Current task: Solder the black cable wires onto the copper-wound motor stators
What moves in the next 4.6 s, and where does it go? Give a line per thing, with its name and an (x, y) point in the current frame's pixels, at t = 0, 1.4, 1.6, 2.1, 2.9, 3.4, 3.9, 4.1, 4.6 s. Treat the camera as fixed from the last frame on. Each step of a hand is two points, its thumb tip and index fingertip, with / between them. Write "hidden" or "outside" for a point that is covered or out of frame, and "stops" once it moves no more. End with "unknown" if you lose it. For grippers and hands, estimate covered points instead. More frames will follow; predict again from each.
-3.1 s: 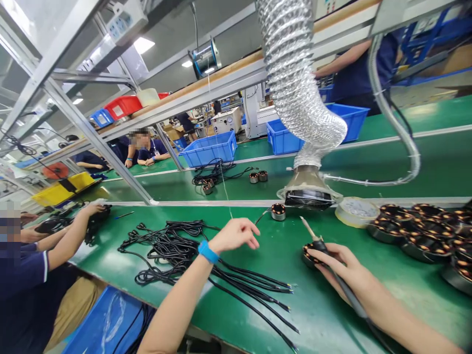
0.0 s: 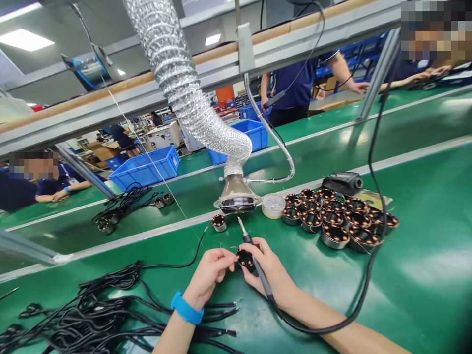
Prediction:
gray soldering iron: (258, 268) (254, 260) (254, 260) (256, 265) (255, 265) (254, 256) (246, 266) (246, 265) (234, 260)
copper-wound motor stator: (246, 259) (240, 261) (240, 261) (238, 261) (235, 258) (238, 256) (228, 263) (228, 265) (223, 262)
black cable: hidden hidden hidden (137, 310) (138, 309) (136, 298) (146, 277) (154, 275) (153, 275)
thin solder wire: (153, 165) (174, 182) (170, 182) (174, 179) (172, 179) (164, 166) (157, 180) (156, 182) (158, 176)
left hand: (236, 256)/(236, 261) (235, 247)/(237, 255) (231, 243)/(237, 252) (216, 316)/(212, 307) (219, 293)/(217, 292) (220, 292)/(214, 292) (213, 256)/(214, 253) (214, 256)/(217, 255) (215, 258)/(218, 258)
right hand: (249, 266)/(239, 249) (241, 265)/(236, 249) (240, 266)/(235, 249) (239, 265)/(237, 248) (236, 260)/(236, 244) (241, 256)/(239, 242) (230, 267)/(227, 251) (229, 267)/(224, 249) (219, 254)/(216, 245)

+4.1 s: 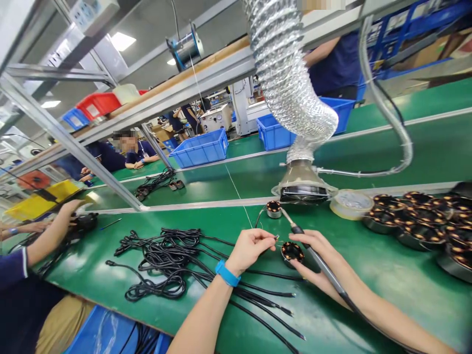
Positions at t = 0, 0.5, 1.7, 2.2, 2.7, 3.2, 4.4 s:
gray soldering iron: (317, 260) (305, 250) (312, 256) (359, 260) (345, 262) (348, 261) (299, 258)
right hand: (293, 255)/(289, 237) (285, 240)/(283, 230) (291, 243)/(289, 233) (317, 241)/(308, 245) (308, 244)/(301, 247) (309, 244)/(302, 247) (283, 242)/(271, 229)

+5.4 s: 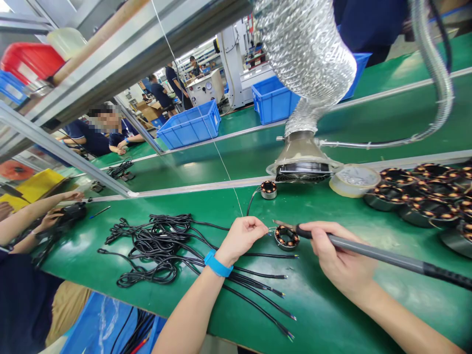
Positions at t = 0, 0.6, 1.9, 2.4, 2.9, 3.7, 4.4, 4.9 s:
gray soldering iron: (358, 250) (354, 252) (354, 253) (321, 250) (294, 243) (296, 253) (308, 245) (371, 273)
left hand: (269, 230)/(268, 233) (270, 229)/(267, 233) (270, 228)/(268, 233) (271, 228)/(268, 233) (270, 226)/(269, 233) (274, 232)/(269, 235) (277, 232)/(269, 237) (279, 235)/(272, 241)
right hand: (310, 227)/(301, 227) (307, 231)/(297, 234) (307, 229)/(298, 230) (291, 228)/(282, 218) (276, 228)/(264, 214) (283, 238)/(267, 226) (286, 232)/(281, 217) (327, 242)/(315, 248)

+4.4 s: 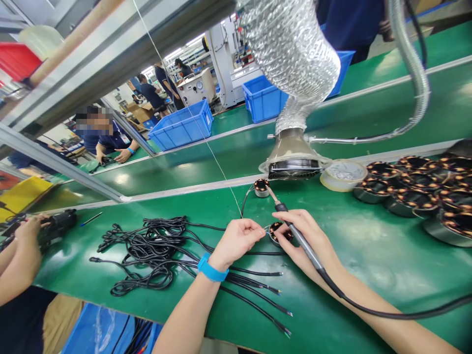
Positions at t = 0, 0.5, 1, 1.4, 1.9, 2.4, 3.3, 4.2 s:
gray soldering iron: (301, 241) (360, 265) (349, 267) (356, 263) (314, 250) (298, 239) (299, 236) (293, 240)
copper-wound motor stator: (280, 233) (281, 233) (281, 233) (281, 233) (281, 234) (283, 228) (284, 228) (274, 224)
left hand: (271, 230)/(263, 235) (273, 232)/(266, 239) (273, 230)/(266, 238) (273, 231)/(266, 238) (273, 230)/(266, 237) (269, 224)/(263, 232) (272, 227)/(265, 229) (264, 214)/(263, 221)
right hand: (280, 229)/(274, 215) (318, 237)/(307, 244) (308, 240)/(299, 246) (316, 234)/(305, 239) (291, 229)/(282, 217) (279, 229)/(272, 213) (284, 230)/(275, 213) (285, 228)/(271, 217)

